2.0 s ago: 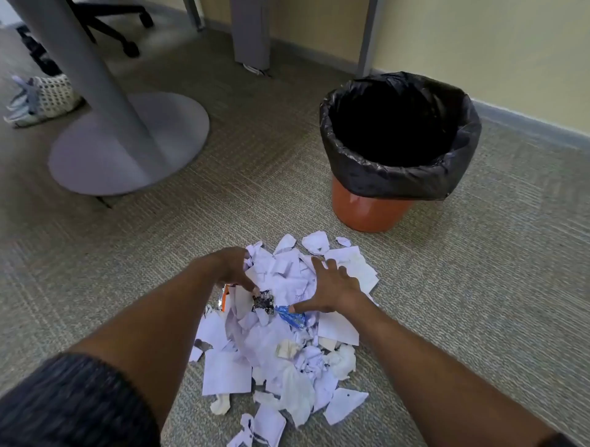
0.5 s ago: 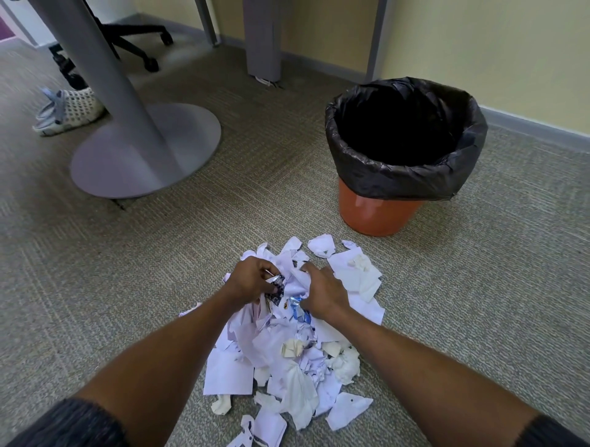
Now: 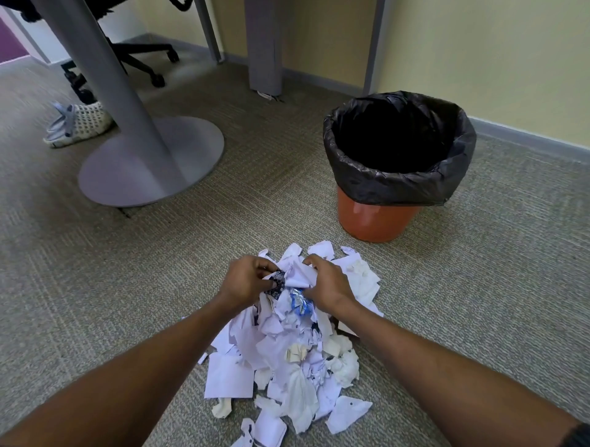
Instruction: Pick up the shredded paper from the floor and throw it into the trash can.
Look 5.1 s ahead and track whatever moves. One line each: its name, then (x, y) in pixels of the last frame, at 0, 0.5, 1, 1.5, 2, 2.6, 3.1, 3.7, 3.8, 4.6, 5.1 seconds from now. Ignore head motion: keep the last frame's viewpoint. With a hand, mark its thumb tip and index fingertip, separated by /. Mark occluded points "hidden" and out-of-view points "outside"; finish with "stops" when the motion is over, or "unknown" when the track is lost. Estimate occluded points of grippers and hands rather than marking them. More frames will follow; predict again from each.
bunch of paper scraps with blue wrapper: (293, 287) (295, 239) (345, 130) (399, 109) (396, 148) hidden hidden hidden hidden hidden hidden
bunch of crumpled white paper scraps: hidden hidden (291, 280) (291, 280) (291, 280) (291, 280) (291, 280) (291, 280) (291, 280) (277, 269) (278, 273)
left hand: (274, 288)/(276, 277) (276, 232)/(280, 218) (327, 113)/(329, 99) (383, 97)/(386, 90) (375, 145)/(379, 133) (368, 135)/(366, 102) (295, 157)/(281, 102) (252, 243)/(235, 209) (259, 257)/(240, 224) (261, 293)/(258, 251) (272, 290)/(269, 271)
right hand: (305, 291)/(306, 261) (305, 240)/(307, 214) (354, 130)/(361, 99) (406, 114)/(412, 84) (398, 151)/(404, 129) (386, 142)/(413, 107) (308, 152)/(330, 100) (277, 250)/(290, 205) (280, 264)/(293, 221) (285, 293)/(296, 245) (281, 289)/(289, 266)

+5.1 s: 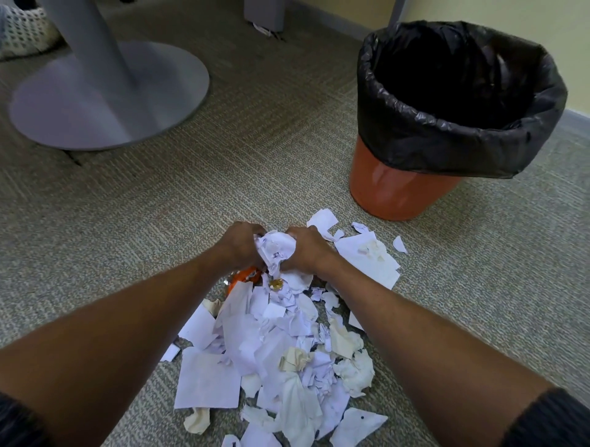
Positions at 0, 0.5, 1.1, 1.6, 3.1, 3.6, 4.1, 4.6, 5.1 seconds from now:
bunch of crumpled white paper scraps: (275, 250) (294, 239) (304, 181) outside hidden hidden hidden hidden hidden
bunch of white sheets and tissue: (369, 263) (369, 263) (369, 263) (369, 263) (369, 263) (369, 263) (369, 263) (368, 275) (366, 268)
left hand: (267, 272)/(263, 246) (290, 260)/(288, 242) (300, 202)/(299, 184) (420, 21)/outside (457, 81)/(463, 29) (375, 119)/(377, 50) (336, 238)/(328, 193) (337, 243)/(321, 205) (355, 264)/(360, 223)
right hand: (279, 270)/(289, 243) (298, 257)/(311, 254) (313, 201)/(330, 197) (432, 18)/(461, 6) (463, 95)/(495, 33) (390, 136)/(418, 51) (352, 260)/(388, 207) (366, 316)/(419, 284) (357, 311)/(399, 265)

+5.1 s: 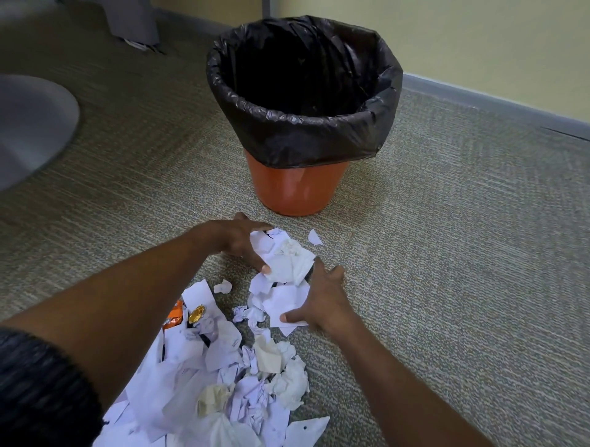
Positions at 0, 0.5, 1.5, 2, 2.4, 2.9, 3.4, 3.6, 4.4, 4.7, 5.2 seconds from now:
bunch of white sheets and tissue: (283, 272) (282, 284) (276, 295) (276, 290) (280, 239) outside (310, 35) (314, 61) hidden hidden hidden
left hand: (268, 272)/(271, 227) (269, 300)/(286, 250) (262, 312)/(267, 288) (260, 306)/(264, 297) (261, 261)/(266, 252) (273, 42)/(265, 28) (294, 70)/(289, 56) (296, 99)/(291, 70) (266, 97)/(260, 65) (204, 149)/(183, 70) (196, 313)/(172, 243)
right hand: (282, 319)/(316, 259) (282, 316)/(309, 260) (275, 321)/(290, 280) (279, 309)/(284, 279) (280, 267)/(286, 232) (304, 53)/(320, 15) (313, 74)/(327, 51) (315, 98)/(333, 84) (282, 107)/(301, 35) (220, 153)/(244, 61) (200, 326)/(213, 232)

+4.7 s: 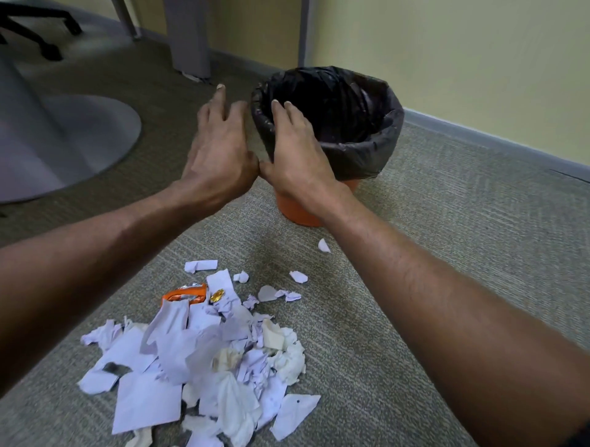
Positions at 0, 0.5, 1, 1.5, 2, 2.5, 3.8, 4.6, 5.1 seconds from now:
bunch of white and cream crumpled scraps: (260, 356) (260, 356) (249, 349) (251, 349) (249, 341) (253, 331) (335, 13) (333, 112) (322, 141)
left hand: (246, 159)/(238, 105) (223, 281)/(212, 227) (231, 396)/(219, 311) (230, 390)/(223, 315) (234, 365)/(234, 327) (235, 349)/(237, 328) (333, 8)/outside (320, 115)/(320, 105) (312, 115)/(312, 76)
right hand: (256, 163)/(281, 102) (225, 291)/(243, 222) (257, 388)/(260, 298) (250, 398)/(260, 307) (246, 371)/(250, 315) (250, 354)/(258, 307) (328, 35)/outside (327, 133)/(341, 97) (326, 130)/(348, 72)

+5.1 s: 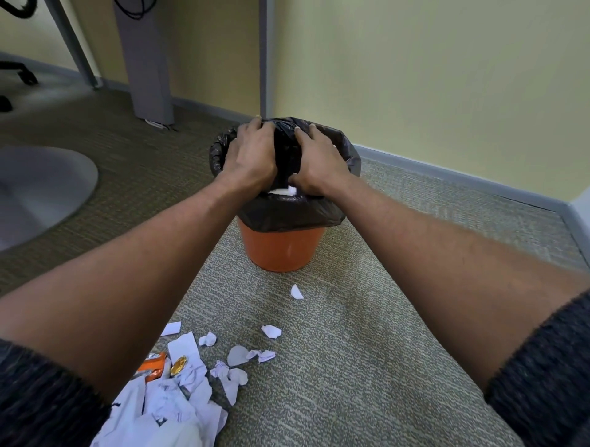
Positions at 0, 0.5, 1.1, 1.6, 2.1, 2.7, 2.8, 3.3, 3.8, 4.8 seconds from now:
bunch of paper scraps with orange wrapper: (157, 406) (157, 406) (157, 406) (156, 428) (161, 419) (166, 415) (168, 414) (176, 408) (179, 374) (272, 107)
left hand: (271, 168)/(269, 131) (220, 172)/(211, 109) (151, 325)/(129, 261) (127, 441)/(137, 344) outside/(148, 354) (139, 442)/(160, 365) (140, 439)/(162, 365) (155, 425)/(171, 367) (163, 383)/(178, 327) (260, 118)/(255, 71)
right hand: (287, 181)/(303, 126) (232, 178)/(232, 108) (151, 336)/(156, 256) outside/(201, 359) outside/(204, 366) (171, 445)/(195, 368) (173, 443)/(195, 367) (186, 428)/(193, 385) (193, 388)/(193, 353) (294, 121)/(291, 100)

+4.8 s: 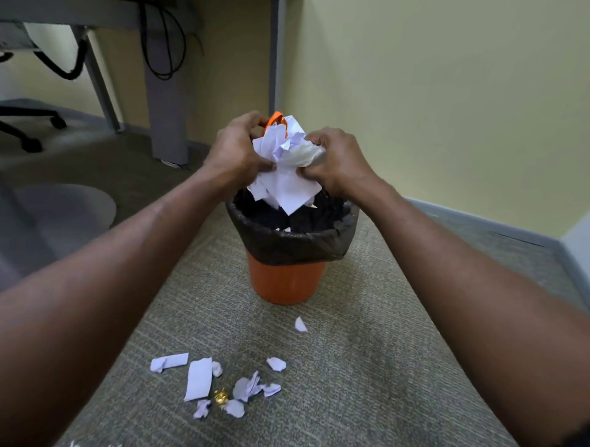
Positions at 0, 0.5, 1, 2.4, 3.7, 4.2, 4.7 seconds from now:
bunch of paper scraps with orange wrapper: (285, 161) (293, 203) (292, 229) hidden hidden hidden hidden
left hand: (274, 169)/(271, 132) (284, 214)/(282, 179) (280, 213)/(277, 180) outside/(61, 420) outside outside outside
right hand: (302, 171)/(300, 154) (310, 216)/(311, 203) (296, 216)/(307, 176) outside/(137, 445) outside/(112, 436) outside outside

